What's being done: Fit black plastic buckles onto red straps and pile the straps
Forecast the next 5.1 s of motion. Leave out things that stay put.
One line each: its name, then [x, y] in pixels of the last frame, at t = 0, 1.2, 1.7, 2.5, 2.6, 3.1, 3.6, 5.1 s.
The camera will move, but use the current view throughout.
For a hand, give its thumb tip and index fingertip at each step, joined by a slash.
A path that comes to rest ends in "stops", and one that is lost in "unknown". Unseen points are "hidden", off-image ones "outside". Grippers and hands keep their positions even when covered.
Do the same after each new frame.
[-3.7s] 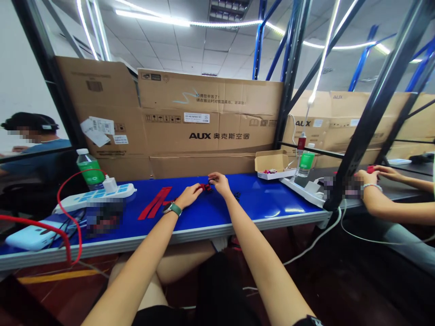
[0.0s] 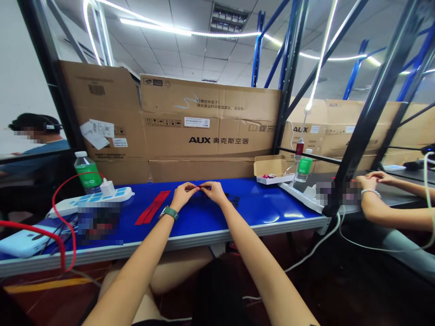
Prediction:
left hand: [199, 189]/[197, 188] [193, 183]/[194, 182] [195, 184]/[196, 183] [199, 188]/[200, 186] [200, 189]/[201, 187] [200, 192]/[199, 188] [198, 189]/[196, 188] [197, 187]/[198, 184]

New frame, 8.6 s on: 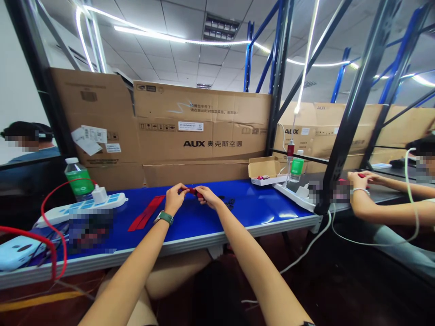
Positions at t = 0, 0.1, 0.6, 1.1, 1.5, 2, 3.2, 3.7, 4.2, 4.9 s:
red strap: [191, 191] [191, 191] [204, 193] stops
red strap: [150, 212] [150, 212] [151, 214] [196, 204] [202, 206] [208, 204] [197, 204] [196, 208] [204, 200] [189, 197]
black plastic buckle: [194, 191] [194, 192] [205, 193] [205, 193] [205, 193] [205, 193] hidden hidden hidden hidden
black plastic buckle: hidden hidden hidden hidden hidden hidden [196, 190] [174, 190] [182, 194] [183, 194]
left hand: [189, 189]/[188, 191] [188, 190]/[188, 190] [176, 196]/[174, 197] [192, 202]/[201, 203] [197, 204]/[200, 206] [194, 208]/[210, 205] [191, 199]/[191, 186] [179, 192]/[178, 187] [184, 190]/[185, 193] [189, 198]/[187, 193]
right hand: [195, 188]/[194, 191] [195, 188]/[193, 191] [214, 188]/[213, 180] [209, 194]/[208, 184] [219, 192]/[222, 189] [216, 197]/[220, 191] [194, 191]/[194, 188] [185, 209]/[185, 206] [192, 192]/[189, 191] [187, 195]/[189, 192]

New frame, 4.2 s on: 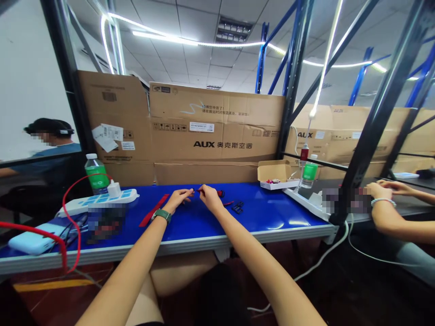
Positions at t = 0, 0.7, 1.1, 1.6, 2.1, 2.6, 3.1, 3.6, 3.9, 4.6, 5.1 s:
red strap: [212, 201] [198, 197] [199, 201] [199, 195] [197, 192] [196, 194] [197, 195] [198, 192] [199, 193] [194, 191] [205, 201]
left hand: [193, 190]/[194, 193] [197, 198]/[196, 193] [199, 201]/[197, 196] [197, 200]/[197, 194] [200, 200]/[198, 195] [197, 199]/[198, 192] [195, 200]/[200, 193] [198, 195]/[200, 191] [196, 192]/[195, 189] [187, 190]/[188, 188] [196, 201]/[201, 200]
right hand: [201, 192]/[198, 191] [196, 195]/[198, 192] [201, 194]/[200, 193] [200, 196]/[199, 190] [200, 191]/[201, 191] [200, 193]/[199, 192] [202, 196]/[199, 191] [199, 195]/[201, 188] [195, 201]/[196, 188] [199, 194]/[200, 191] [217, 190]/[219, 184]

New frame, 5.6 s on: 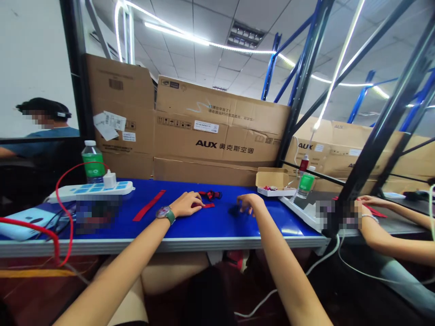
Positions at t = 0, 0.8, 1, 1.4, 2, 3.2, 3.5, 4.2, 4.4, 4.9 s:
red strap: [205, 206] [199, 206] [199, 207] [198, 200] [200, 197] [201, 196] [201, 197] [195, 204] stops
black plastic buckle: [240, 205] [228, 203] [218, 196] [204, 188] [202, 194] [203, 195] [203, 194] stops
left hand: [201, 207]/[202, 207] [204, 210]/[206, 208] [204, 210]/[206, 204] [202, 205]/[202, 204] [200, 198]/[200, 197] [200, 201]/[202, 195] [202, 202]/[202, 196] [196, 195]/[197, 193] stops

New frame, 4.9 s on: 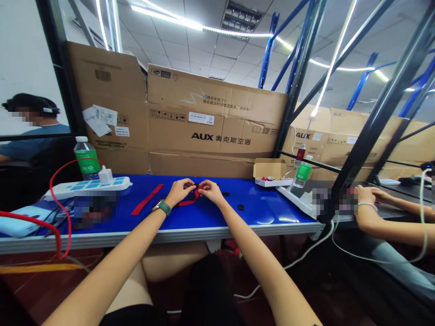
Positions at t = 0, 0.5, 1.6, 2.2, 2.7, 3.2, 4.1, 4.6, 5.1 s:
red strap: [192, 200] [190, 202] [189, 201] [191, 203] [193, 205] [194, 206] [197, 204] [201, 201] [204, 197]
black plastic buckle: hidden [178, 205] [179, 204] [183, 205] [183, 206] [186, 208] [193, 211] [197, 208] hidden
black plastic buckle: [196, 186] [198, 183] [197, 185] [198, 187] [197, 190] [194, 187] [192, 185] [196, 185] [207, 187]
left hand: [196, 186]/[195, 186] [197, 185]/[195, 180] [197, 184]/[194, 184] [198, 190]/[198, 189] [197, 192]/[197, 191] [194, 187]/[196, 189] [191, 182]/[192, 183] [200, 191]/[199, 186] [200, 200]/[201, 196]
right hand: [197, 191]/[199, 187] [196, 194]/[200, 184] [197, 188]/[200, 180] [202, 190]/[199, 181] [200, 191]/[197, 185] [197, 187]/[197, 187] [198, 191]/[200, 192] [205, 187]/[208, 188] [210, 187]/[209, 185]

